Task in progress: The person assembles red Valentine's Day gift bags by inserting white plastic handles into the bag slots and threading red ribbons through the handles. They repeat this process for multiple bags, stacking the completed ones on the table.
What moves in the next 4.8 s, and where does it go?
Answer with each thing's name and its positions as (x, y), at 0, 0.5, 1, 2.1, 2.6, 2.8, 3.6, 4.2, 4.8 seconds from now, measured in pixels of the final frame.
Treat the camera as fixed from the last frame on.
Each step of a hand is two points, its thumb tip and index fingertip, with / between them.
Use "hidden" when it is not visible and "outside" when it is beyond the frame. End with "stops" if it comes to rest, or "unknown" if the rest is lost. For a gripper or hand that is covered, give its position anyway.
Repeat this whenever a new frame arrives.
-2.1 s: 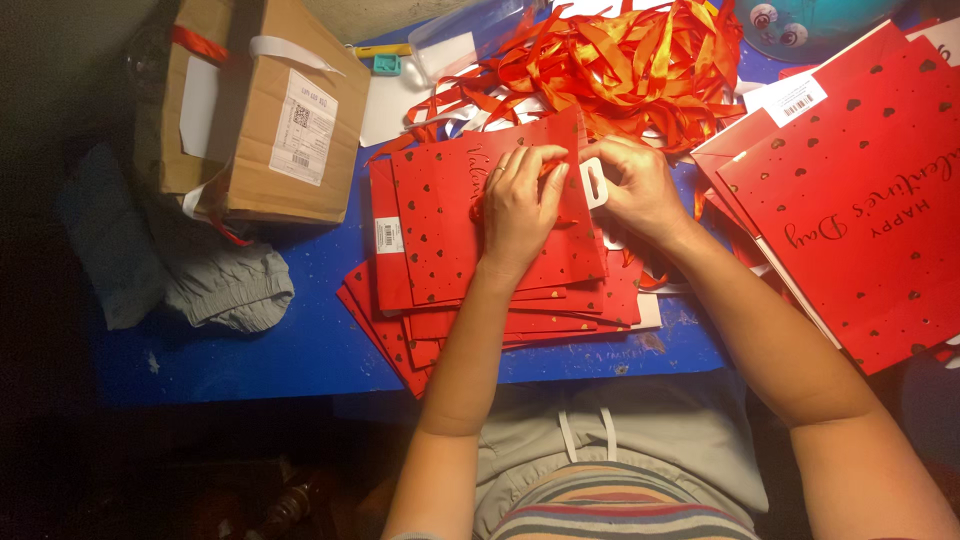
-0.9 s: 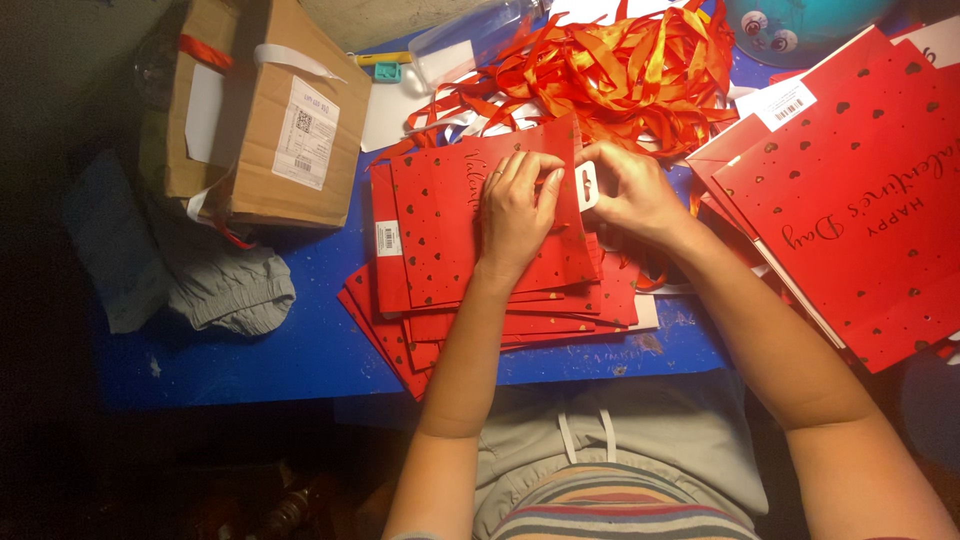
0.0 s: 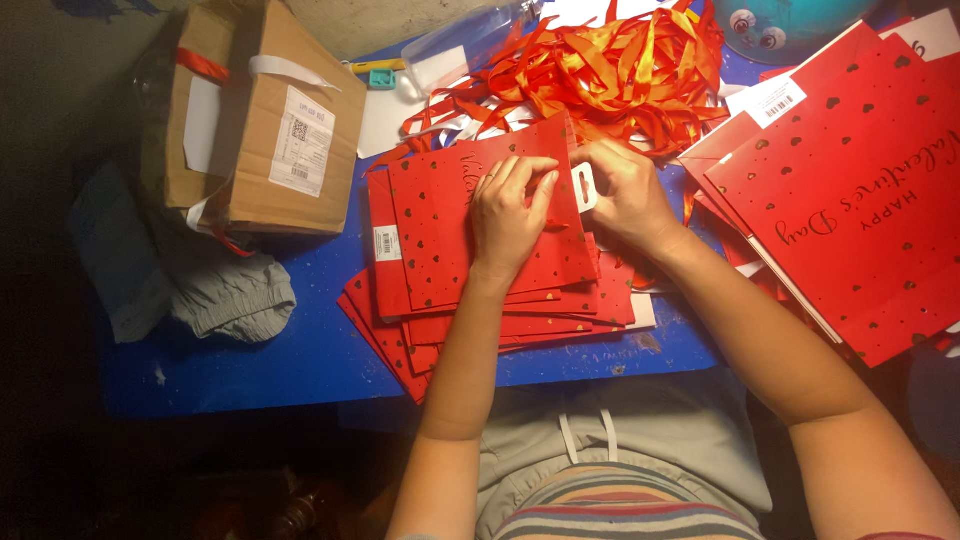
left hand: (554, 175)/(551, 168) (557, 176)/(549, 175) (561, 177)/(552, 169) (538, 168)/(530, 166) (549, 174)/(543, 169) (545, 168)/(537, 163) (554, 172)/(545, 174) (544, 166)/(539, 166) (538, 162)/(535, 162)

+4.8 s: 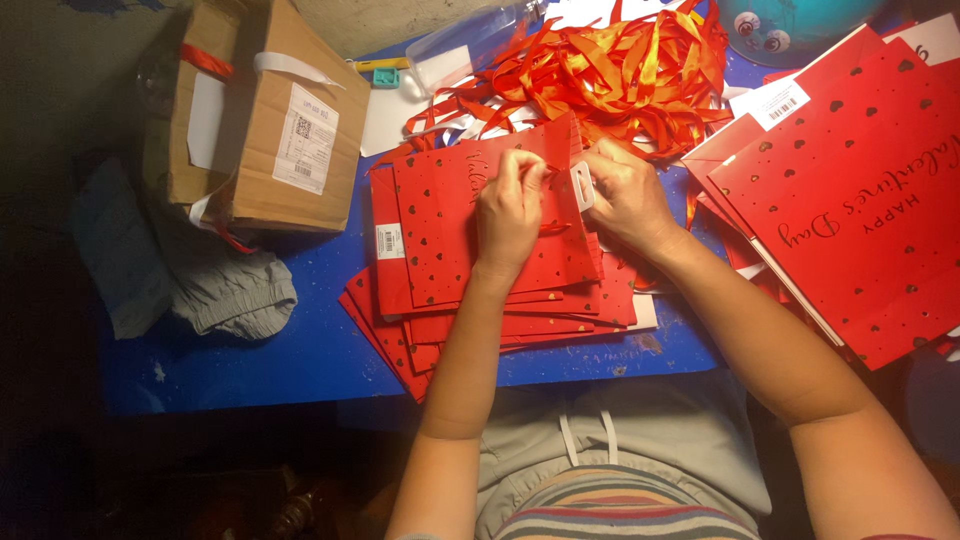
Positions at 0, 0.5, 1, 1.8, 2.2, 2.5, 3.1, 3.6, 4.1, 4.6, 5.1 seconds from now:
red satin ribbon: (552, 226) (564, 228) (557, 228) (556, 224) (557, 225) (557, 225) (552, 218) (482, 164) (487, 164) (485, 165) (470, 172)
left hand: (540, 162)/(537, 162) (570, 179)/(567, 143) (555, 175)/(556, 166) (547, 165)/(542, 165) (555, 173)/(551, 169) (551, 167)/(545, 164) (583, 237)/(566, 211) (561, 203)/(545, 202) (567, 205)/(553, 201) (569, 200)/(547, 173) (563, 200)/(543, 178)
right hand: (573, 181)/(570, 167) (571, 185)/(572, 163) (570, 186)/(572, 165) (571, 177)/(576, 160) (573, 177)/(580, 160) (572, 186)/(580, 166) (584, 173)/(584, 156) (587, 208)/(561, 169) (576, 204)/(571, 191) (566, 202)/(568, 184) (577, 190)/(576, 183)

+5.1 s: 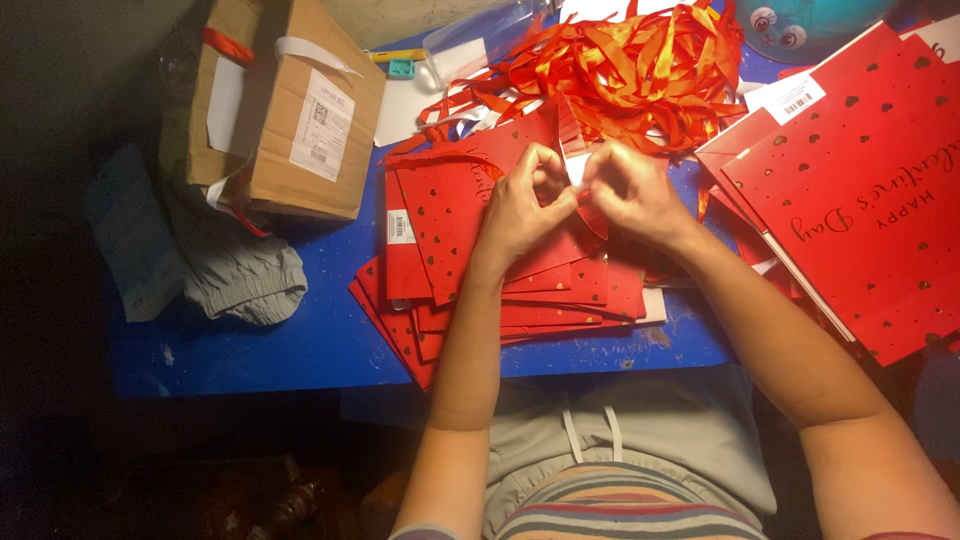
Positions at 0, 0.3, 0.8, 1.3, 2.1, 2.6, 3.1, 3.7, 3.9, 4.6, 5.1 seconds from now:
red satin ribbon: (483, 164) (484, 164) (471, 174) (472, 176) (473, 182) (471, 200) (470, 212) (470, 211) (470, 217) (475, 220) hidden
left hand: (575, 192)/(556, 170) (574, 194)/(555, 172) (574, 193)/(559, 174) (574, 192)/(559, 174) (586, 193)/(562, 190) stops
right hand: (589, 183)/(588, 176) (583, 202)/(586, 192) (586, 201)/(586, 182) (588, 183)/(594, 165) (589, 199)/(598, 181) (583, 201)/(593, 189) (616, 157)/(632, 125) (584, 203)/(589, 191) (594, 184)/(599, 171) (586, 203)/(591, 184) (585, 193)/(592, 183)

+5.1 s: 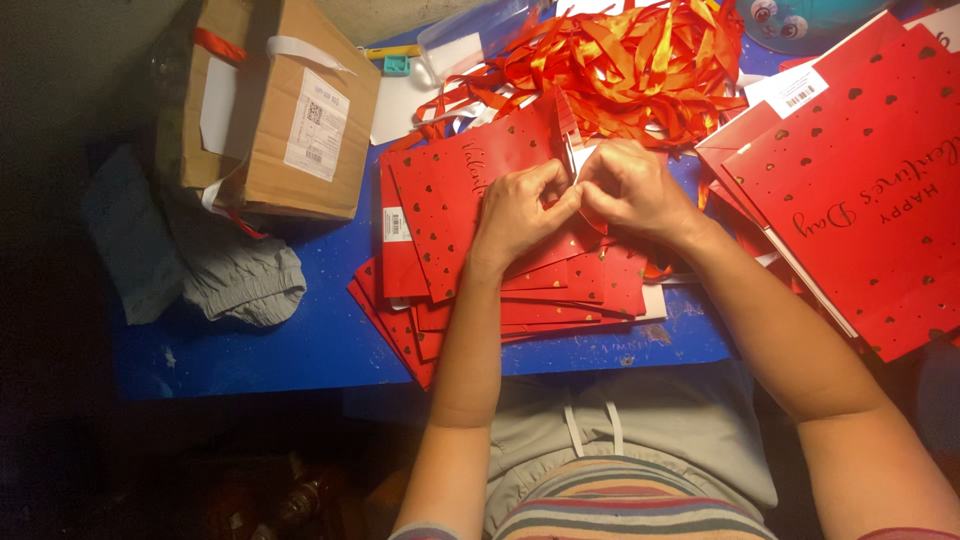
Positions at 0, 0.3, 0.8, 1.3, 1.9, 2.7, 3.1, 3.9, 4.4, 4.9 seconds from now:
right hand: (584, 189)/(591, 179) (585, 201)/(591, 183) (591, 192)/(591, 166) (595, 182)/(593, 160) (597, 173)/(594, 155) (589, 194)/(588, 171) (590, 192)/(591, 164) (589, 194)/(586, 175) (593, 190)/(588, 171) (597, 193)/(597, 186)

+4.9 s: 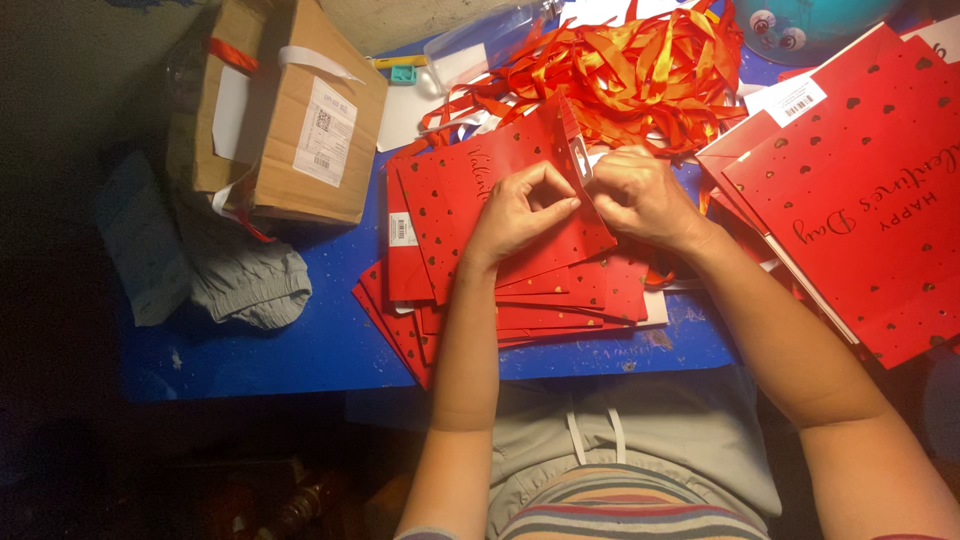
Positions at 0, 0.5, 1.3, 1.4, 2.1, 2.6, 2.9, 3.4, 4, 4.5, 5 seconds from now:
red Valentine's gift bag: (499, 198) (501, 200) (513, 171) (471, 180) (832, 185) stops
red Valentine's gift bag: (408, 247) (408, 247) (408, 247) (408, 247) (408, 247) (477, 212) stops
red satin ribbon: hidden hidden hidden hidden (559, 233) (559, 233) (559, 233) (559, 233) (559, 233) (528, 226) (537, 233)
left hand: (576, 203)/(567, 200) (586, 207)/(568, 202) (517, 176)/(520, 142) (470, 205)/(466, 170) (741, 320)/(763, 297) (570, 216)/(576, 199) (566, 199)/(545, 206) (558, 196)/(544, 204) (566, 185)/(552, 185) (532, 185)/(532, 174) (550, 202)/(545, 191)
right hand: (599, 200)/(599, 193) (598, 191)/(596, 188) (592, 169)/(584, 125) (590, 167)/(577, 134) (941, 255)/outside (765, 223)/(755, 213) (584, 159)/(575, 147) (568, 176)/(569, 166) (577, 175)/(571, 171) (565, 206)/(560, 182) (572, 191)/(567, 153)

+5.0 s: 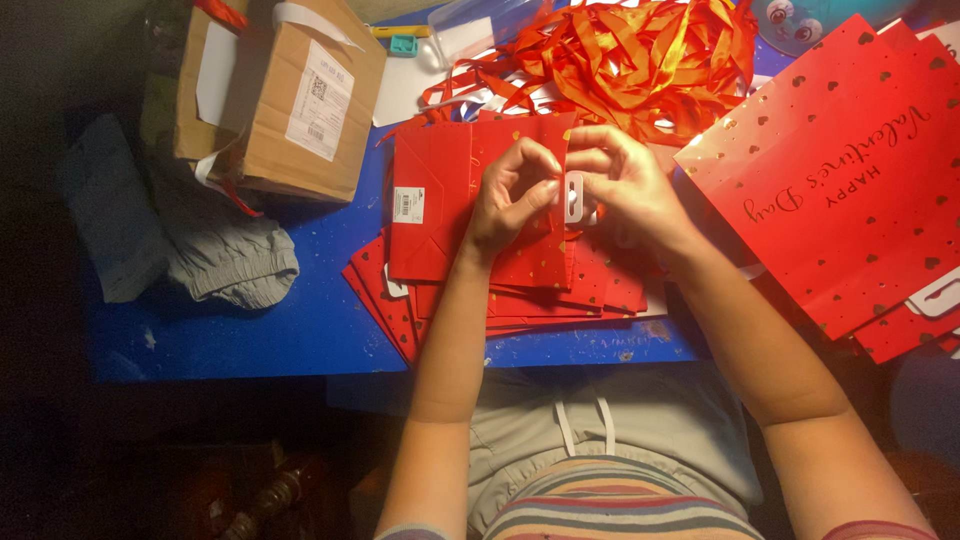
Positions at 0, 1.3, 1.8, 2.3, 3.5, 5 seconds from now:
red Valentine's gift bag: (477, 202) (486, 169) (488, 175) (486, 171) (488, 174) (486, 191)
red satin ribbon: (546, 218) (563, 165) (549, 169) (541, 177) (546, 176) (549, 211)
left hand: (555, 187)/(550, 175) (574, 181)/(569, 150) (564, 163)/(559, 140) (557, 162)/(547, 161) (560, 155)/(554, 147) (554, 164)/(549, 165)
right hand: (577, 177)/(573, 137) (581, 157)/(586, 140) (572, 168)/(569, 145) (571, 162)/(579, 149) (574, 159)/(578, 148) (581, 172)/(587, 163)

